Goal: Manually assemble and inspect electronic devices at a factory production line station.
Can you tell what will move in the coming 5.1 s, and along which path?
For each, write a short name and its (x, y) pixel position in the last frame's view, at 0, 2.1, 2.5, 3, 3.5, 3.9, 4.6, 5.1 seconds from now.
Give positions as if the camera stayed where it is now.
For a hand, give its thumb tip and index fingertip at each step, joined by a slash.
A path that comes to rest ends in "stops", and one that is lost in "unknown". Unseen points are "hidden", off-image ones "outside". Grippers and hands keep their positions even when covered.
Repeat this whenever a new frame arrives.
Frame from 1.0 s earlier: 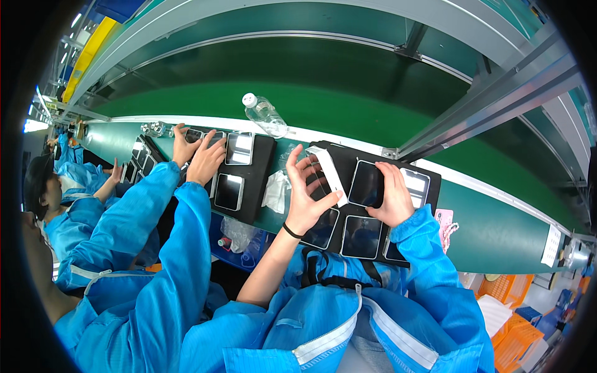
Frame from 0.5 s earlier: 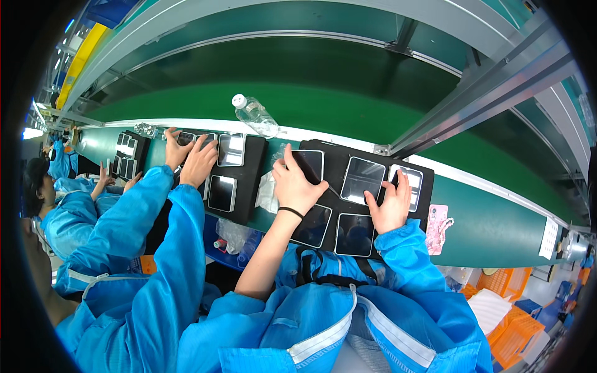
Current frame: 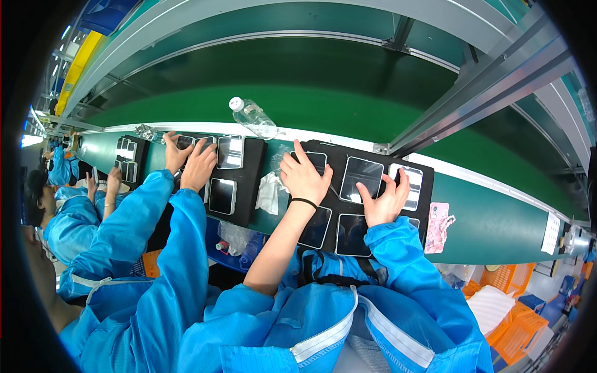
left hand: (327, 168)/(293, 141) (327, 167)/(302, 141) (327, 167)/(302, 141) (326, 166)/(302, 141) (326, 165)/(303, 142) (325, 163)/(304, 142) (327, 168)/(287, 142) (305, 195)/(297, 172)
right hand: (361, 186)/(385, 177) (361, 184)/(382, 175) (360, 183)/(381, 174) (359, 183)/(381, 174) (361, 194)/(359, 180) (380, 200)/(380, 180) (395, 213)/(399, 196) (423, 221)/(426, 209)

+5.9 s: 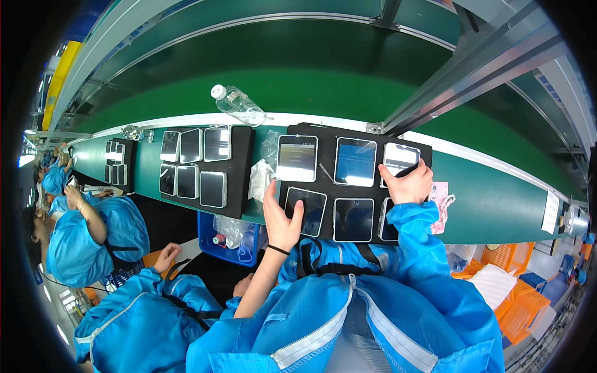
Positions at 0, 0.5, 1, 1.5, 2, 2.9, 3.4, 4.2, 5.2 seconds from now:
left hand: (299, 202)/(272, 182) (303, 205)/(277, 183) (305, 206)/(282, 183) (306, 206)/(285, 183) (307, 208)/(286, 183) (303, 205)/(287, 181) (303, 205)/(288, 182) (314, 199)/(299, 178) (306, 202)/(295, 182)

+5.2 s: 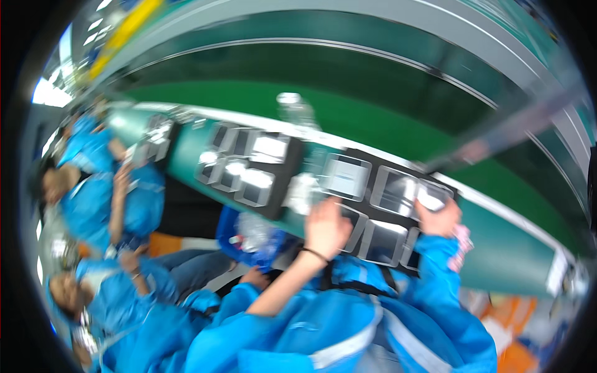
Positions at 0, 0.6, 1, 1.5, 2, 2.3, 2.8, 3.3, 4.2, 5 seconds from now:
left hand: (342, 220)/(337, 200) (339, 220)/(331, 197) (339, 219)/(332, 196) (336, 216)/(327, 192) (298, 195)/(278, 173) (309, 195)/(288, 172) (311, 202)/(292, 177) (319, 204)/(302, 179) (334, 218)/(317, 193) (345, 237)/(328, 202)
right hand: (416, 200)/(438, 195) (438, 223)/(444, 209) (422, 214)/(450, 207) (414, 204)/(447, 201) (413, 202)/(445, 200) (413, 199)/(446, 198) (409, 200)/(442, 198) (411, 199)/(442, 198) (413, 200)/(445, 199) (434, 235)/(448, 220)

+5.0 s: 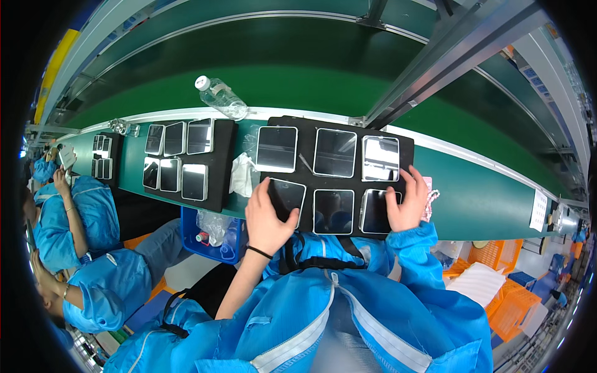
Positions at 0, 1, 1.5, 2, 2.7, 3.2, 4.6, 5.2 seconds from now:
left hand: (293, 211)/(266, 179) (316, 193)/(296, 167) (318, 192)/(300, 166) (317, 193)/(298, 168) (316, 193)/(297, 168) (315, 194)/(295, 169) (283, 222)/(254, 193) (284, 239)/(256, 206)
right hand: (391, 190)/(404, 172) (375, 199)/(407, 190) (378, 198)/(409, 188) (376, 197)/(408, 187) (375, 199)/(408, 187) (375, 199)/(406, 188) (372, 235)/(401, 210) (364, 229)/(401, 205)

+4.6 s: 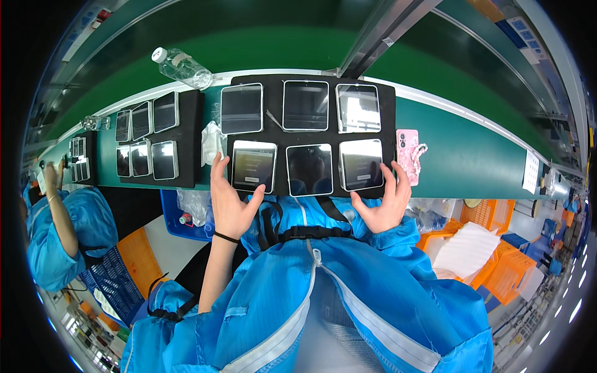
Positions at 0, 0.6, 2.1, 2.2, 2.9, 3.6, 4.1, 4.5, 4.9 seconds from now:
left hand: (260, 187)/(225, 159) (263, 206)/(230, 173) (282, 160)/(256, 137) (283, 160)/(257, 138) (285, 158)/(261, 141) (287, 158)/(263, 140) (279, 160)/(257, 143) unknown
right hand: (357, 193)/(387, 164) (349, 187)/(387, 159) (349, 167)/(387, 150) (350, 167)/(388, 151) (353, 165)/(390, 150) (355, 164)/(389, 148) (346, 166)/(383, 147) (347, 165)/(385, 149) (346, 173)/(386, 150)

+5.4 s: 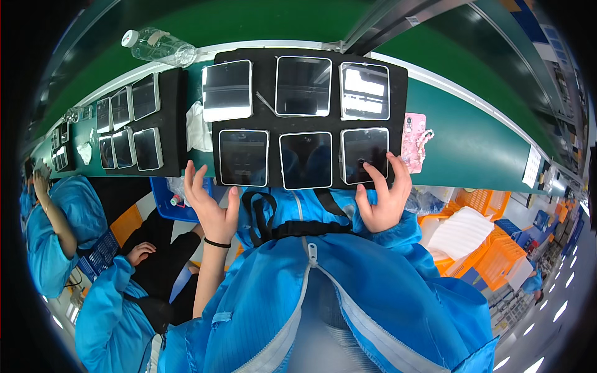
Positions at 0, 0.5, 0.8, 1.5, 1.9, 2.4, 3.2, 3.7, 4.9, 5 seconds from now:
left hand: (233, 187)/(204, 166) (242, 187)/(241, 165) (250, 189)/(239, 161) (315, 179)/(318, 119) (316, 182)/(322, 120) (308, 188)/(314, 125) unknown
right hand: (362, 187)/(367, 166) (368, 185)/(369, 164) (362, 184)/(365, 164) (350, 165)/(355, 147) (346, 164)/(354, 145) (334, 171)/(341, 151) stops

